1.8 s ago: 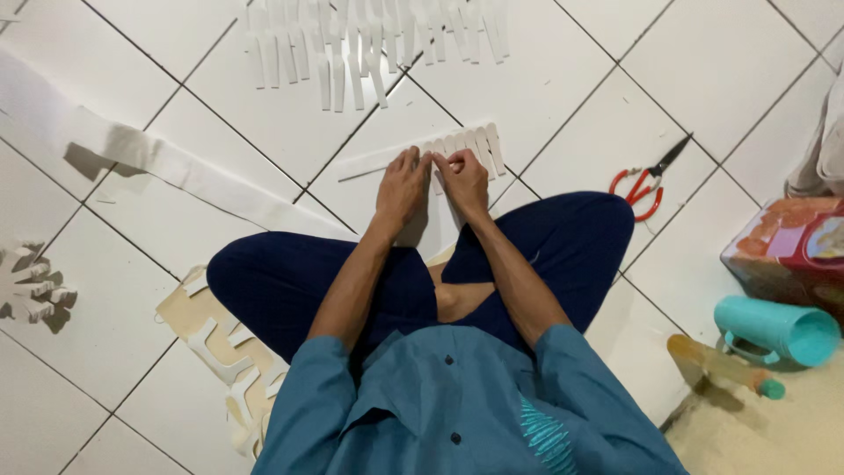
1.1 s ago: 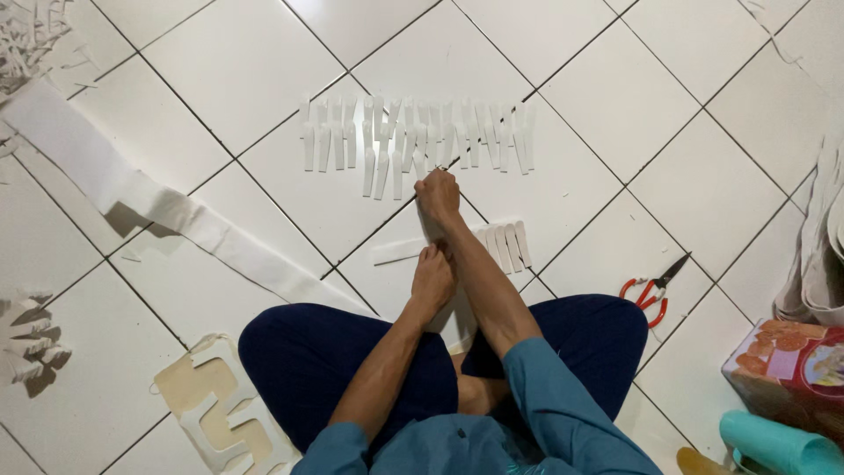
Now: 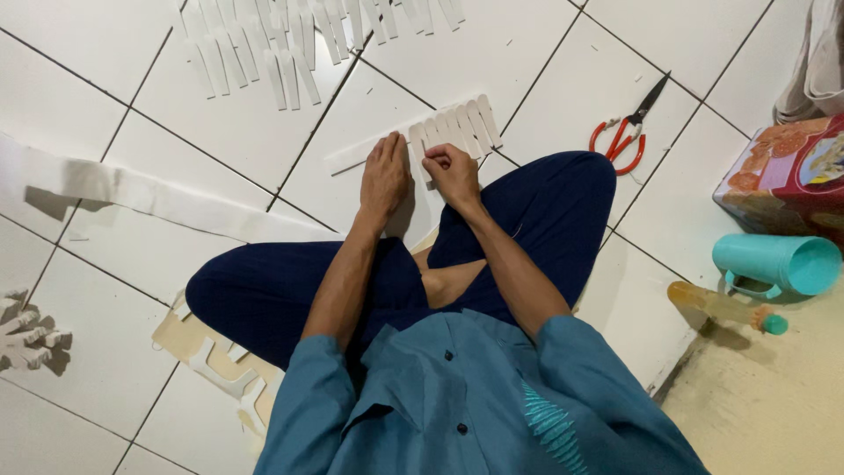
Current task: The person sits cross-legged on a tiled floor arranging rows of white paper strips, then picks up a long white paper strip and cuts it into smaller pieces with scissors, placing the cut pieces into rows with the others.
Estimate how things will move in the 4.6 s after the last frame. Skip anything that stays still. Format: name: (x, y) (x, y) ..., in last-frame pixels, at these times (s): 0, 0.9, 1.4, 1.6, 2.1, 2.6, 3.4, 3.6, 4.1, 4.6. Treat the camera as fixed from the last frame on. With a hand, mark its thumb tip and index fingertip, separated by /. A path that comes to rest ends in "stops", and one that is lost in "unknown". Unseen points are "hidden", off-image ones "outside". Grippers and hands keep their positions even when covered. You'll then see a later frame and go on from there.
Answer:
white band with attached paper strips: (419, 137) (418, 149) (427, 148) (421, 154) (444, 144) (430, 131) (422, 120) (422, 123) (425, 128) (426, 133)
white round-tipped paper strip: (310, 80) (310, 80) (310, 80) (310, 80) (316, 84) (488, 133) (414, 139) (415, 142) (416, 148) (420, 151)
left hand: (402, 167)/(400, 135) (413, 172)/(410, 150) (417, 176)/(416, 167) (409, 189)/(406, 177) (436, 178)/(434, 164) (419, 165)/(420, 135) (406, 155)/(402, 128) (404, 156)/(400, 134) (405, 162)/(403, 139) (408, 161)/(407, 140)
right hand: (424, 159)/(428, 153) (426, 169)/(431, 168) (343, 115)/(354, 109) (314, 105)/(329, 85) (343, 98)/(354, 98) (497, 130)/(502, 119) (421, 149)/(425, 144) (422, 151)/(425, 148) (424, 156)/(426, 152) (428, 158)/(432, 154)

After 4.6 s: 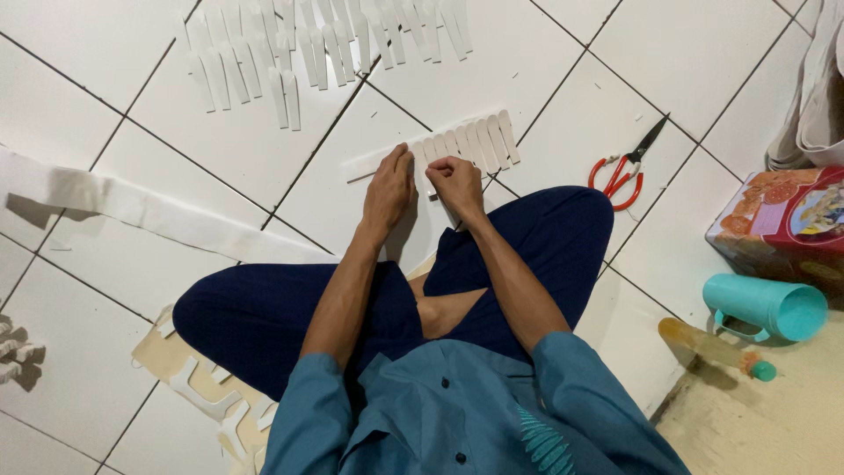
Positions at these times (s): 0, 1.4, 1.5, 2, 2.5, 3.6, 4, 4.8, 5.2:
white round-tipped paper strip: (293, 103) (307, 102) (356, 112) (420, 182) (454, 170) (466, 173) (460, 164) (421, 167) (421, 166)
white round-tipped paper strip: hidden (310, 73) (373, 80) (444, 140) (419, 116) (308, 71) stops
left hand: (409, 173)/(409, 152) (334, 124)/(332, 132) (373, 137)/(371, 143) (397, 177)/(394, 170) (436, 129)/(415, 118) (410, 159)/(403, 134) (394, 156)/(393, 126) (411, 183)/(407, 154) (409, 182)/(406, 154)
right hand: (429, 171)/(432, 167) (429, 178)/(431, 180) (432, 168)/(428, 170) (428, 188)/(430, 187) (457, 150)/(451, 159) (465, 151)/(466, 150) (456, 151)/(457, 147) (426, 167)/(431, 164) (427, 166)/(431, 164)

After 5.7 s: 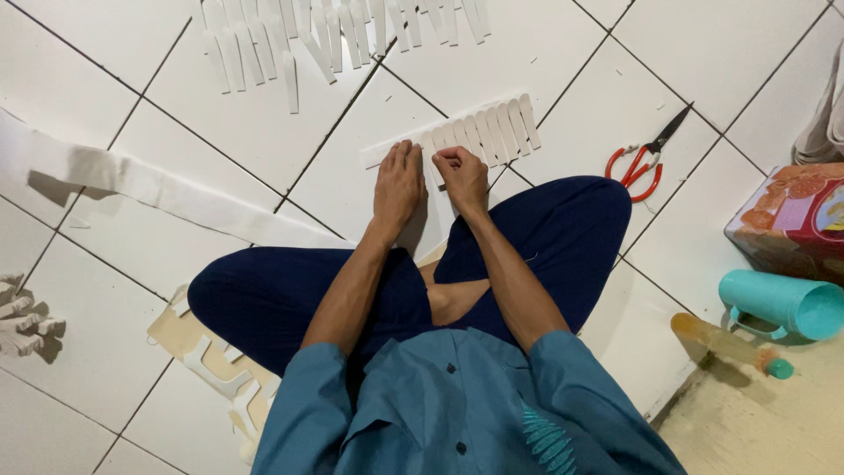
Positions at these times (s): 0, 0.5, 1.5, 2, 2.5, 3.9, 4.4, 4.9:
white band with attached paper strips: (450, 135) (450, 140) (433, 156) stops
white round-tipped paper strip: (291, 84) (291, 84) (291, 84) (287, 90) (433, 144) (404, 165) stops
white round-tipped paper strip: hidden hidden (269, 46) (269, 46) (269, 46) (307, 70) (319, 72) (319, 72)
left hand: (419, 170)/(415, 144) (417, 164)/(422, 151) (324, 112)/(298, 104) (309, 109)/(307, 116) (432, 159)/(425, 161) (331, 97)/(325, 99) (388, 112)/(358, 77) (370, 99)/(358, 82)
right hand: (435, 156)/(440, 154) (432, 165)/(443, 167) (444, 168)/(456, 170) (444, 173)/(453, 173) (445, 144)/(442, 149) (433, 182)/(440, 188) (439, 183)/(447, 189) (434, 180)/(440, 183)

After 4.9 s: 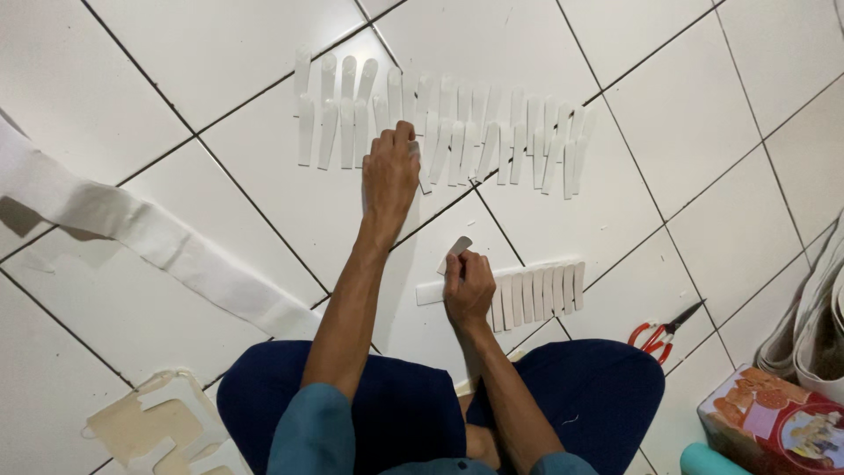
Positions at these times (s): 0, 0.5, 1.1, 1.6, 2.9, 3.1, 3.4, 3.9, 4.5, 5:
white band with attached paper strips: (506, 285) (506, 285) (526, 279) (565, 269) (556, 269) (558, 268) (570, 275) (555, 262) (552, 265) (561, 272)
white round-tipped paper strip: (455, 253) (444, 242) (532, 235) (547, 265) (513, 260) (515, 258) (513, 259) (510, 267) (509, 272) (517, 274)
white round-tipped paper strip: (381, 115) (378, 105) (429, 147) stops
left hand: (416, 154)/(410, 135) (395, 143)/(393, 110) (429, 238)/(429, 208) (440, 211)/(451, 193) (440, 234)/(441, 213) (438, 220)/(443, 208) (437, 215)/(445, 201) (435, 224)/(438, 198) (435, 232)/(449, 212) (442, 229)/(445, 213)
right hand: (452, 255)/(455, 259) (435, 241)/(440, 243) (514, 231)/(506, 235) (520, 250)/(513, 245) (486, 248)/(490, 241) (485, 246)/(490, 239) (480, 246)/(484, 239) stops

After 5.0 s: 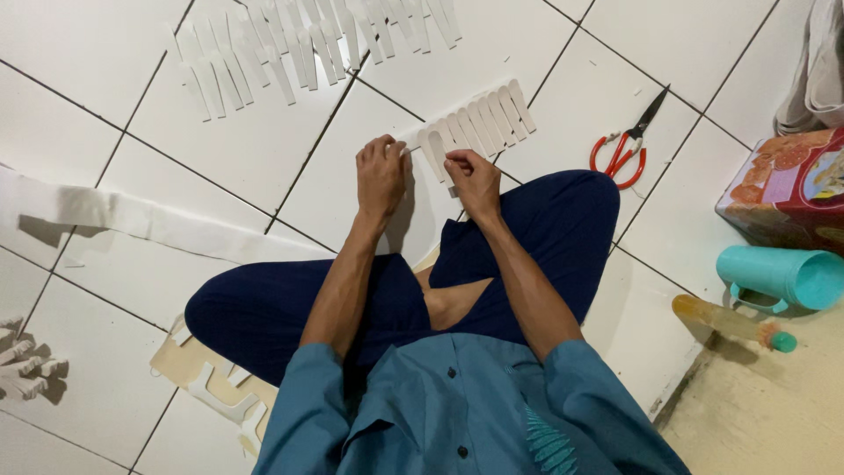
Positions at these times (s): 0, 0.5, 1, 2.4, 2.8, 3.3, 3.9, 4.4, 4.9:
white band with attached paper strips: (452, 125) (451, 131) (453, 134) (454, 131) (465, 134) (470, 149) (452, 150) (433, 133) (448, 139)
white round-tipped paper strip: (440, 154) (420, 158) (420, 158) (431, 156) (401, 154) stops
left hand: (405, 159)/(401, 143) (411, 168)/(408, 152) (413, 171)/(409, 153) (420, 173)/(418, 144) (433, 171)/(434, 143) (443, 188)/(447, 159) (414, 173)/(418, 153) (397, 160)/(393, 141) (402, 161)/(400, 144)
right hand: (447, 162)/(448, 155) (430, 166)/(431, 160) (431, 165)/(432, 161) (440, 152)/(444, 152) (462, 77)/(471, 67) (450, 79)/(471, 59) (457, 128)/(475, 105) (442, 124)/(449, 107) (447, 60)/(453, 62)

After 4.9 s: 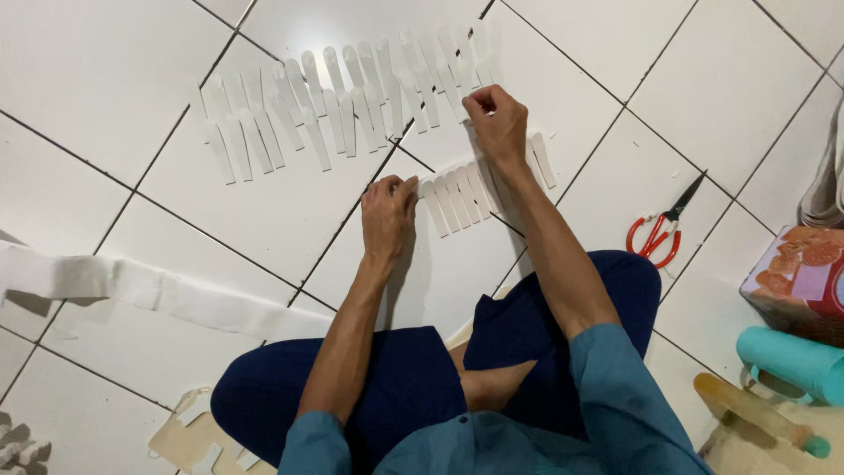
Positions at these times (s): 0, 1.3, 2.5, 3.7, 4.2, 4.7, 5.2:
white band with attached paper strips: (464, 178) (461, 181) (454, 189) (456, 153) (445, 150) stops
white round-tipped paper strip: (467, 91) (473, 166) (440, 95) (439, 77) stops
left hand: (414, 197)/(413, 180) (423, 197)/(418, 185) (407, 211)/(408, 185) (372, 219)/(355, 199) (371, 190)/(363, 172) stops
right hand: (468, 98)/(473, 100) (480, 170)/(478, 170) (440, 101)/(451, 98) (446, 189)/(450, 180) (432, 196)/(438, 187) stops

